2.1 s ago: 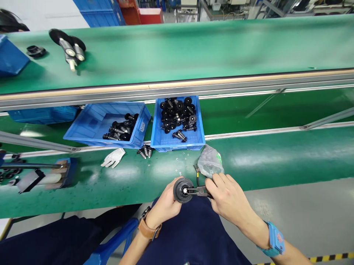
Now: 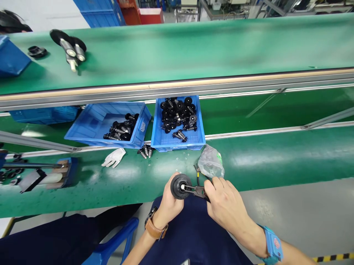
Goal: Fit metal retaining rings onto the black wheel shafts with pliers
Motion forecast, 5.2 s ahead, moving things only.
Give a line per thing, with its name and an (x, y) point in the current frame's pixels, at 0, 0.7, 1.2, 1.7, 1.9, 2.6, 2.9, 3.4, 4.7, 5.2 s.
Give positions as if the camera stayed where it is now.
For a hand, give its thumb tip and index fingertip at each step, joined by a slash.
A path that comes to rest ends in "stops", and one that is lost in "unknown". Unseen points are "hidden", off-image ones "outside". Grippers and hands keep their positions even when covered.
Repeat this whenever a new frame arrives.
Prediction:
black-handled pliers: (201, 192) (205, 187) (234, 177) (239, 172) (236, 176) (214, 184) (213, 185) (208, 193) (212, 189) (214, 193)
left hand: (182, 187)/(188, 182) (185, 188)/(188, 183) (183, 187)/(182, 177) (183, 189)/(185, 178) (184, 186)/(190, 187) (182, 185)/(189, 185) (182, 185)/(190, 186) (179, 189)/(187, 189) (184, 189)/(192, 186) (184, 191)/(190, 183)
right hand: (215, 195)/(207, 191) (211, 189)/(206, 183) (230, 177)/(233, 180) (230, 171)/(233, 171) (216, 186)/(214, 178) (203, 196)/(201, 188) (203, 196)/(201, 189) (204, 199)/(203, 197) (211, 195)/(206, 191) (213, 194)/(209, 193)

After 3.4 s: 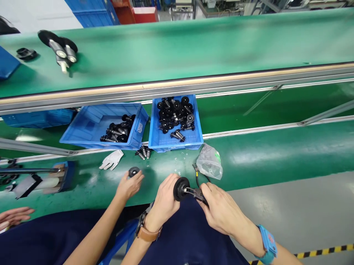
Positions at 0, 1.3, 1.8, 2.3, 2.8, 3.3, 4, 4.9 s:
black wheel with metal shaft: (181, 189) (182, 188) (182, 189) (182, 187) (176, 184) stops
black-handled pliers: (200, 195) (201, 193) (201, 193) (235, 162) (233, 174) stops
yellow-and-black pliers: (197, 173) (197, 173) (197, 173) (197, 173) (197, 173) (198, 174) (199, 192) (200, 193)
left hand: (177, 190)/(185, 189) (182, 189)/(189, 186) (182, 191)/(188, 183) (187, 190)/(185, 181) (181, 181)/(181, 174) (187, 190)/(185, 188) (177, 188)/(183, 181) (178, 190)/(185, 182)
right hand: (202, 198)/(202, 197) (209, 195)/(204, 191) (211, 194)/(207, 193) (227, 165)/(231, 163) (221, 175)/(223, 174) (198, 182)/(200, 176) (200, 196)/(199, 185) (202, 196)/(201, 186)

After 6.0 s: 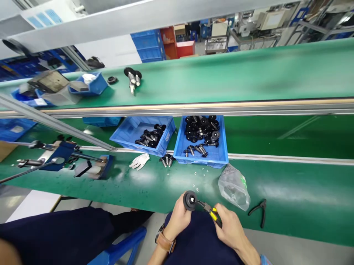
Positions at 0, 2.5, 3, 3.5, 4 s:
yellow-and-black pliers: (212, 212) (216, 199) stops
left hand: (191, 202)/(195, 199) (193, 187)/(192, 194) (190, 188)/(189, 190) (203, 155)/(205, 150) (204, 152)/(202, 150)

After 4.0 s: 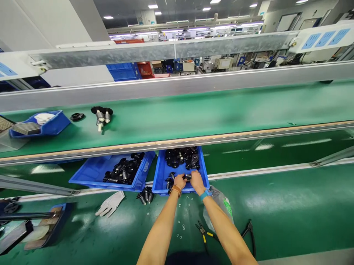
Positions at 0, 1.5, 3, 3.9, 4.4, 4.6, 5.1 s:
black wheel with metal shaft: (188, 177) (201, 245) (162, 232) (157, 256) (170, 259) (179, 253) (189, 250)
small metal retaining ring: hidden hidden hidden hidden hidden (191, 256) (199, 255)
left hand: (187, 178)/(185, 176) (199, 251)/(199, 246) (157, 243)/(169, 232) (169, 256)/(165, 263) (184, 261)/outside (192, 258)/outside (201, 259)/(194, 264)
right hand: (188, 177)/(190, 173) outside/(205, 229) outside outside/(190, 261) (189, 262)/(190, 263) (192, 253)/(190, 259) (197, 257)/outside

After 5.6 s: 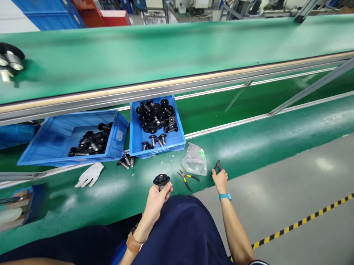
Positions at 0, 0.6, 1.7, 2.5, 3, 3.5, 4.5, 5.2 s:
black wheel with metal shaft: (161, 180) (153, 179) (151, 184) (153, 188) (161, 193) (163, 187) (163, 200) (163, 200)
black-handled pliers: (217, 168) (217, 166) (179, 190) (182, 191) (179, 199) (184, 195) (180, 205) (179, 205)
small metal retaining ring: (172, 186) (166, 182) (168, 187) (171, 188) (163, 194) (172, 188) (164, 201) (164, 200)
left hand: (173, 182)/(172, 190) (167, 179)/(165, 186) (166, 183)/(164, 196) (167, 188)/(165, 195) (167, 194)/(167, 193) (164, 193)/(169, 192) (169, 200)/(171, 198) (169, 199)/(171, 197)
right hand: (213, 167)/(216, 168) (210, 168)/(212, 168) (184, 191)/(179, 182) (191, 190)/(184, 182) (186, 198)/(181, 189) (190, 195)/(184, 187) (195, 204)/(184, 196) (197, 205)/(185, 196)

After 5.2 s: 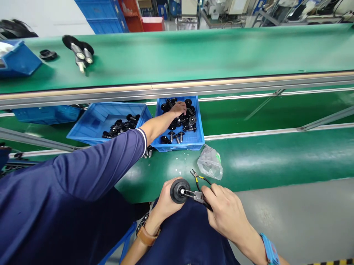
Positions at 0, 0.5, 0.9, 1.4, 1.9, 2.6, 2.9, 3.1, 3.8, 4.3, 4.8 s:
black wheel with metal shaft: (180, 191) (180, 191) (180, 190) (180, 189) (182, 184) (182, 188) (180, 188) (180, 189) (182, 187) (182, 186) hidden
black-handled pliers: (200, 197) (200, 197) (200, 197) (199, 195) (200, 191) (199, 197) (198, 197) (198, 197) (233, 175) stops
small metal retaining ring: (183, 191) (182, 191) (183, 191) (183, 189) (184, 184) (184, 188) (182, 188) (182, 189) (182, 186) (183, 185) hidden
left hand: (186, 192)/(187, 190) (186, 192)/(187, 190) (184, 192)/(187, 191) (184, 190)/(187, 189) (182, 186)/(187, 183) (182, 188)/(187, 188) (184, 190)/(185, 182) (184, 192)/(185, 182) unknown
right hand: (214, 203)/(203, 192) (215, 203)/(204, 194) (215, 203)/(204, 195) (213, 198)/(202, 188) (209, 196)/(202, 186) (211, 203)/(202, 191) (211, 204)/(202, 192) (212, 204)/(202, 192) (229, 174)/(232, 176) (200, 184)/(204, 177) (200, 189)/(197, 185)

